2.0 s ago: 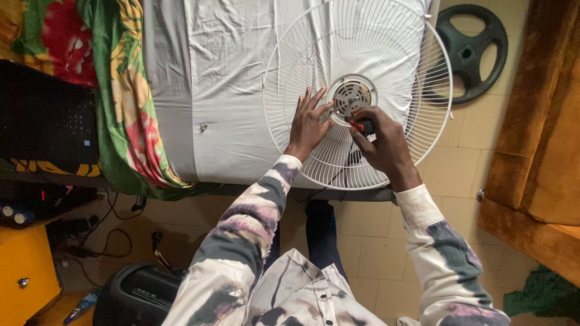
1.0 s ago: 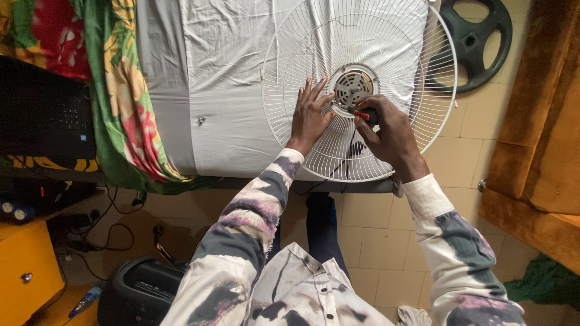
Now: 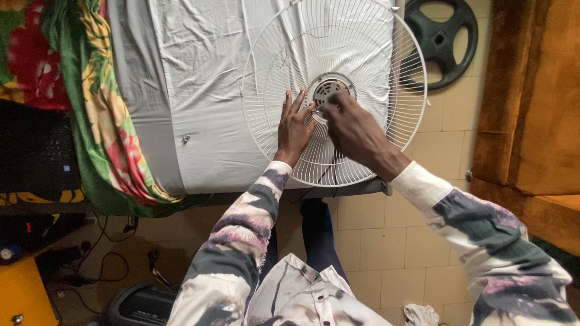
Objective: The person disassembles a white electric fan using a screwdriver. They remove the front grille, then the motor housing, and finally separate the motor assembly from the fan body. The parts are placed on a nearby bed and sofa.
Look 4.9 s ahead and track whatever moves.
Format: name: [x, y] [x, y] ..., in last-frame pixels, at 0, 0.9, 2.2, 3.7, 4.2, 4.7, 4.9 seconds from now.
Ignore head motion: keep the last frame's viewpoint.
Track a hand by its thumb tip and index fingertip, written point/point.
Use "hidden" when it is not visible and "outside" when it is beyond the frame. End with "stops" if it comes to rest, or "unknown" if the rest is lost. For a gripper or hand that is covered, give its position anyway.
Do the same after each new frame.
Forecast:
black and red screwdriver: [332, 105] [331, 104] [325, 104] [343, 119] [361, 126] [283, 137] [244, 142]
small metal screw: hidden hidden hidden [316, 114] [306, 106] [228, 135] [198, 148]
left hand: [314, 124]/[314, 105] [315, 124]/[315, 105] [314, 123]/[314, 106] [311, 120]/[313, 115] [307, 112]/[304, 105] [223, 141]/[225, 134] [193, 152]/[195, 146]
right hand: [328, 123]/[321, 106] [331, 112]/[335, 96] [323, 120]/[311, 95] [356, 129]/[343, 114] [371, 139]/[381, 127] [301, 147]/[296, 140] [253, 159]/[248, 144]

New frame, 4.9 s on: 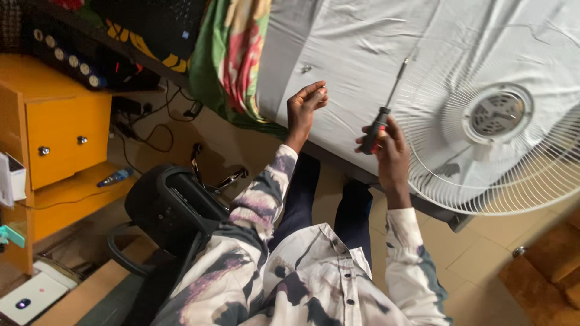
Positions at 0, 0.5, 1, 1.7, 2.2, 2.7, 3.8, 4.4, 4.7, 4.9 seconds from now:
black and red screwdriver: [384, 110] [333, 98] [340, 111] [524, 158] [575, 213] [547, 207] [568, 217] [561, 231] [529, 224] [519, 230]
white rear fan grille with open center: [498, 112] [498, 112] [498, 112] [498, 112] [498, 112] [505, 118] [515, 116] [503, 119] [462, 115] [450, 121]
small metal screw: [324, 87] [304, 73] [307, 72] [307, 72] [307, 72] [307, 72] [307, 72] [307, 72] [307, 72] hidden
left hand: [321, 90]/[323, 83] [301, 77]/[299, 75] [319, 108]/[320, 103] [418, 110]/[409, 70] [492, 126]/[508, 110] [494, 120]/[504, 113] [478, 131]/[507, 109] [444, 138]/[464, 102] [411, 138]/[427, 101] [397, 144]/[412, 107]
right hand: [383, 134]/[384, 115] [329, 114]/[330, 105] [343, 129]/[340, 116] [507, 157]/[514, 159] [547, 200]/[571, 212] [529, 201]/[531, 197] [542, 204]/[544, 200] [533, 215]/[534, 209] [505, 208]/[504, 202] [493, 215]/[493, 209]

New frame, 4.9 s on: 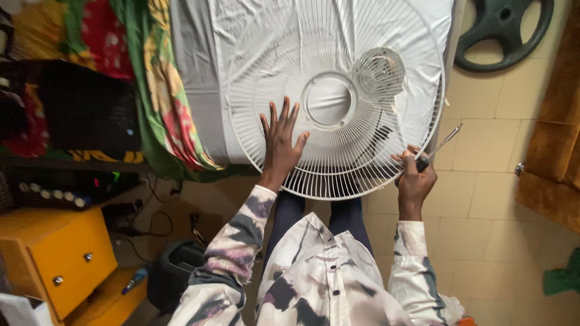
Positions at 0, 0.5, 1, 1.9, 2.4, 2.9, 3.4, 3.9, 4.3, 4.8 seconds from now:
black and red screwdriver: [433, 153] [448, 225] outside outside outside outside outside outside outside outside
white rear fan grille with open center: [331, 99] [353, 129] [453, 215] outside outside outside outside outside outside outside
left hand: [307, 135]/[296, 103] [308, 161]/[307, 125] [391, 228]/[423, 194] [541, 325]/outside outside outside outside outside outside outside
right hand: [408, 152]/[408, 146] [421, 217]/[424, 211] [469, 322]/[470, 315] outside outside outside outside outside outside outside

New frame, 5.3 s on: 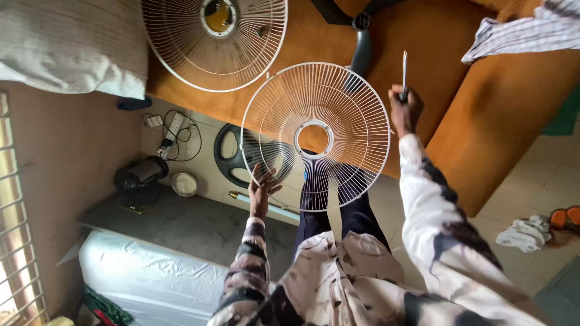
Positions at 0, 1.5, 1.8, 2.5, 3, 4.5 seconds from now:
black and red screwdriver: [404, 87] hidden hidden [409, 140] [417, 178] [430, 180]
white rear fan grille with open center: [314, 138] [345, 78] stops
black three-blade fan propeller: [361, 22] hidden outside outside stops
left hand: [268, 181]/[258, 165] [302, 124]/[295, 111] [304, 129]/[301, 125] [299, 147]/[299, 134] [285, 180]/[292, 169] [329, 266]/[315, 241]

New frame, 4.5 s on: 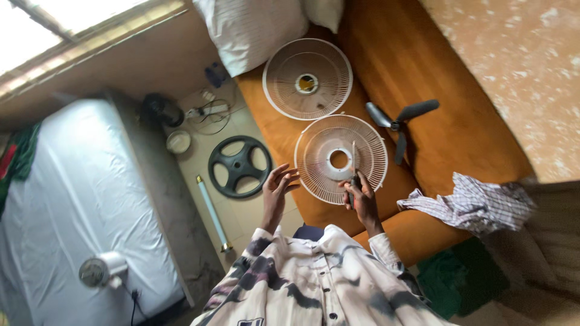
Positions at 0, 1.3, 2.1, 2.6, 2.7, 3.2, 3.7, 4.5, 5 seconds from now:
black and red screwdriver: [354, 176] [244, 264] [181, 277] [171, 321] outside outside outside [104, 301] [121, 313]
left hand: [287, 175]/[288, 165] [194, 319]/[190, 308] outside outside outside outside outside outside [77, 294]/[69, 282]
right hand: [348, 185]/[351, 168] [241, 277]/[244, 275] [184, 291]/[188, 287] outside outside outside outside [94, 311]/[102, 303] [113, 323]/[118, 318]

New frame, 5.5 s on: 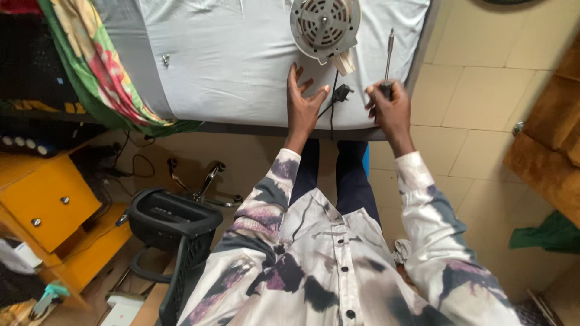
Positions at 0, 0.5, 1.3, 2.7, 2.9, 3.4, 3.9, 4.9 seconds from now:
black and red screwdriver: [386, 80] [374, 46] [342, 43] [360, 76] [369, 66] [354, 71] [375, 112] [289, 93]
white fan motor housing with cord: [324, 24] [331, 25] [298, 53] [309, 80] [319, 61] [321, 57] [309, 68] [285, 68]
left hand: [329, 84]/[293, 59] [350, 9]/outside [288, 81]/[262, 48] [299, 115]/[281, 58] [306, 97]/[289, 45] [328, 92]/[305, 34] [322, 97]/[299, 43] [296, 94]/[275, 38]
right hand: [369, 86]/[375, 88] [372, 27]/[365, 42] [345, 25]/[334, 39] [332, 101]/[351, 81] [339, 93]/[359, 76] [337, 92]/[345, 78] [386, 129]/[383, 102] [298, 108]/[292, 86]

